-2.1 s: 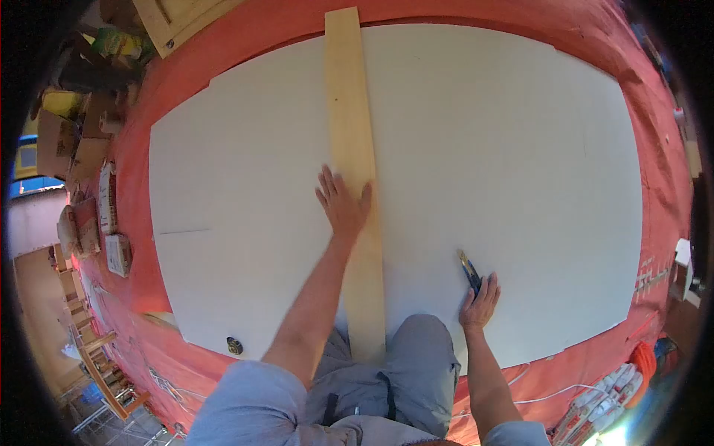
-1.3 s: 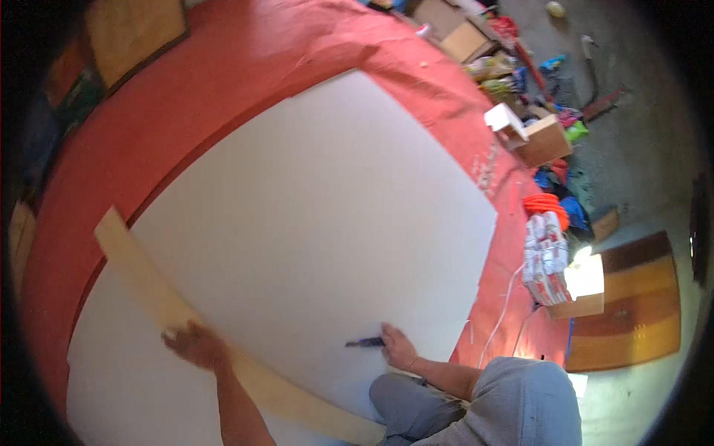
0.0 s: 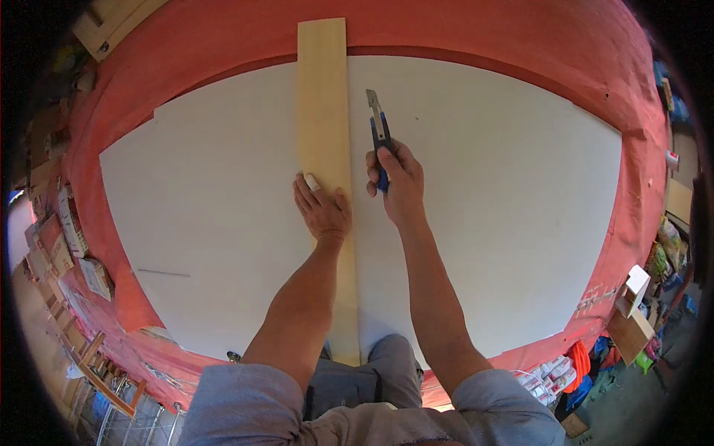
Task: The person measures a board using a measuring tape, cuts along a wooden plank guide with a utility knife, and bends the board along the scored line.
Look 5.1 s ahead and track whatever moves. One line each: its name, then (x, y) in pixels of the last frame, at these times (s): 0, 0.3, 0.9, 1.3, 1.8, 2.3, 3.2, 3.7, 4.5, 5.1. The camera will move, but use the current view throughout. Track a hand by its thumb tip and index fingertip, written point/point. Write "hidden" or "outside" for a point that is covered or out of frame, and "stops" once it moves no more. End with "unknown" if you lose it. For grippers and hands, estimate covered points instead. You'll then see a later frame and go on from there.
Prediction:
blue and black utility knife: (380, 136) (373, 112) (357, 78) (350, 77) (350, 82) (349, 101) (352, 177) (354, 225) (356, 248) (355, 265)
left hand: (337, 190)/(306, 177) (338, 190)/(307, 176) (338, 189)/(307, 176) (339, 189)/(308, 176) (338, 188)/(307, 175) (338, 189)/(308, 176) (335, 190)/(311, 179) (337, 191)/(311, 178) (334, 229)/(314, 215) (346, 317)/(339, 310)
right hand: (387, 146)/(378, 144) (374, 118)/(368, 130) (352, 94)/(368, 78) (347, 93)/(359, 74) (346, 102)/(360, 82) (346, 123)/(360, 101) (348, 200)/(362, 175) (354, 245)/(364, 223) (356, 265)/(363, 243) (353, 278)/(359, 263)

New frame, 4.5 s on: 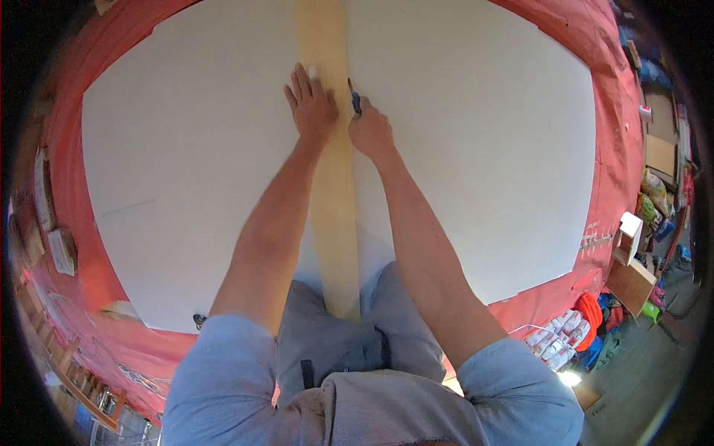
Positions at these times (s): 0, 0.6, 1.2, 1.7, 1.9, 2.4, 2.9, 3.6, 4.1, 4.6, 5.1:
blue and black utility knife: (356, 103) (355, 126) (360, 214) (363, 271) (363, 291) (366, 326) (368, 342) (369, 347) (378, 338) (368, 289) (366, 304)
left hand: (331, 90)/(310, 74) (342, 221)/(333, 214) (342, 223)/(333, 210) (344, 218)/(333, 203) (344, 224)/(335, 208) (346, 220)/(337, 201) (346, 218)/(334, 199) (347, 220)/(336, 199) (343, 215)/(335, 198) (343, 223)/(332, 205) (344, 225)/(335, 208)
right hand: (357, 120)/(363, 102) (354, 141)/(359, 128) (360, 231)/(366, 213) (364, 289)/(369, 271) (365, 305)/(370, 289) (364, 339)/(371, 325) (364, 358)/(373, 343) (365, 363)/(376, 349) (377, 353)/(384, 338) (366, 303)/(374, 288) (366, 318)/(371, 305)

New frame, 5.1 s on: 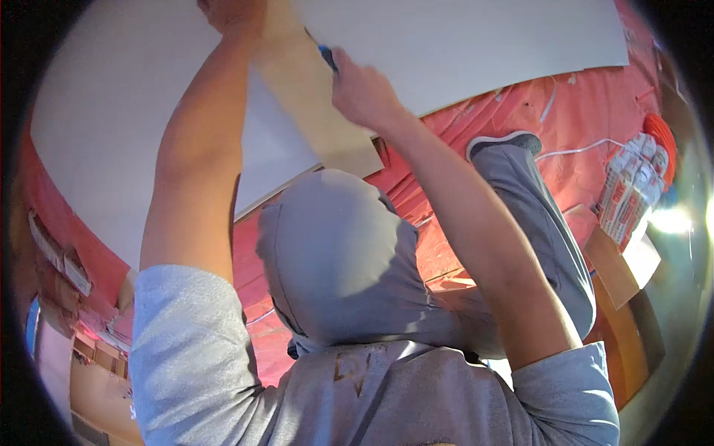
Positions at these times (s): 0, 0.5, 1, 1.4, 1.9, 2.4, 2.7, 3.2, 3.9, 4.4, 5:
blue and black utility knife: (328, 57) (384, 158) (394, 145) (390, 160) (386, 153) (391, 146) (381, 135) (343, 74) (377, 146) (387, 162) (315, 10)
right hand: (340, 82)/(342, 61) (397, 190)/(400, 160) (405, 170)/(408, 143) (403, 189)/(404, 163) (398, 180)/(400, 150) (404, 180)/(406, 146) (394, 162)/(395, 132) (353, 98)/(355, 70) (390, 173)/(391, 145) (400, 195)/(402, 165) (325, 33)/(329, 9)

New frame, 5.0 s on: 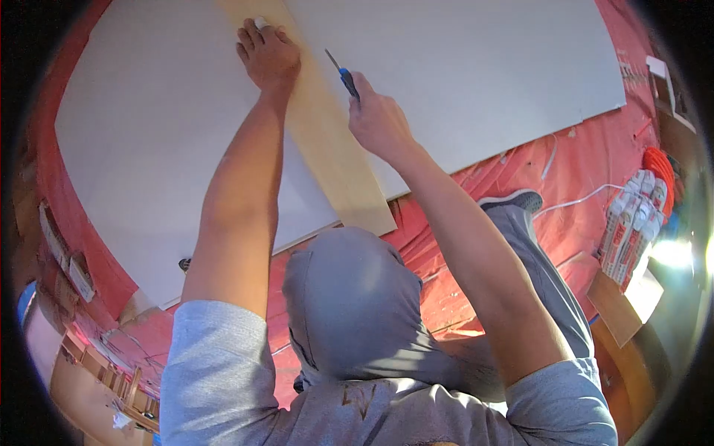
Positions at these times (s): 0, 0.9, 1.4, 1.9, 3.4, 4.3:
blue and black utility knife: (347, 80) (379, 181) (410, 179) outside outside outside
left hand: (280, 28)/(260, 19) (278, 30)/(262, 23) (278, 30)/(261, 21) (279, 29)/(258, 20) outside outside
right hand: (355, 105)/(359, 80) (388, 207)/(389, 179) (417, 201)/(418, 172) (294, 7)/outside outside outside

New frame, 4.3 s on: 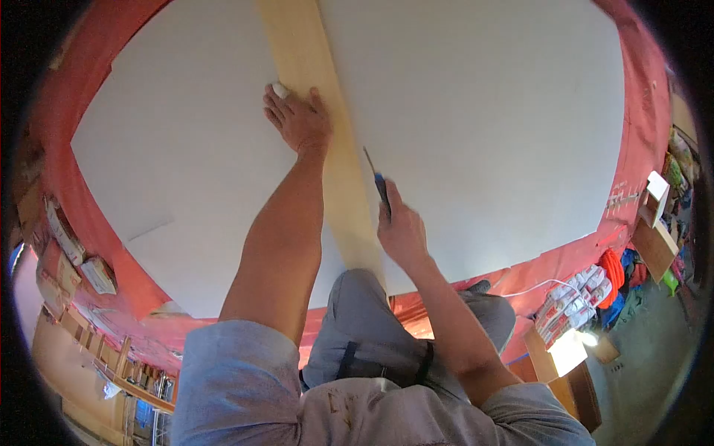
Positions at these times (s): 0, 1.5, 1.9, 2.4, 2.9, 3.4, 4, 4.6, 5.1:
blue and black utility knife: (380, 186) (343, 57) (334, 52) outside outside outside outside (325, 26) (348, 77)
right hand: (383, 209)/(391, 182) (339, 78)/(351, 67) (328, 60)/(334, 52) outside outside outside outside (328, 55)/(335, 24) (352, 101)/(359, 69)

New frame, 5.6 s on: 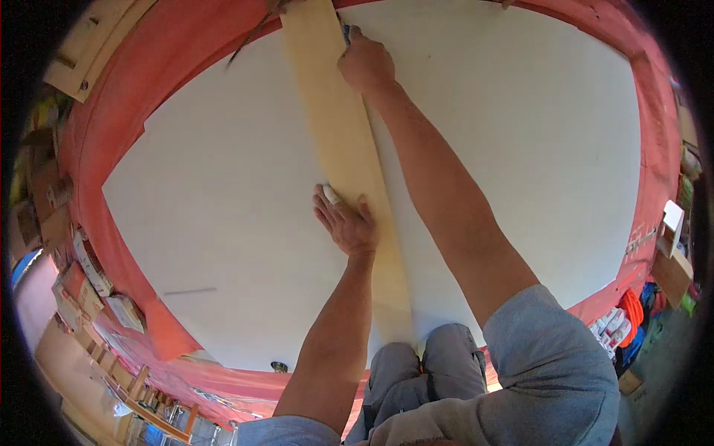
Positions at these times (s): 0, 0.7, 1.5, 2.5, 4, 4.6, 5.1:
blue and black utility knife: (347, 35) (369, 118) (398, 230) (417, 265) (415, 308) (421, 349) (422, 363)
left hand: (363, 195)/(324, 187) (362, 198)/(328, 192) (365, 203)/(329, 192) (386, 288)/(358, 282) (386, 303)/(365, 296) stops
right hand: (350, 52)/(356, 31) (372, 124)/(376, 97) (400, 253)/(407, 226) (412, 289)/(425, 262) (418, 323)/(419, 301) (422, 361)/(425, 346) (423, 373)/(427, 360)

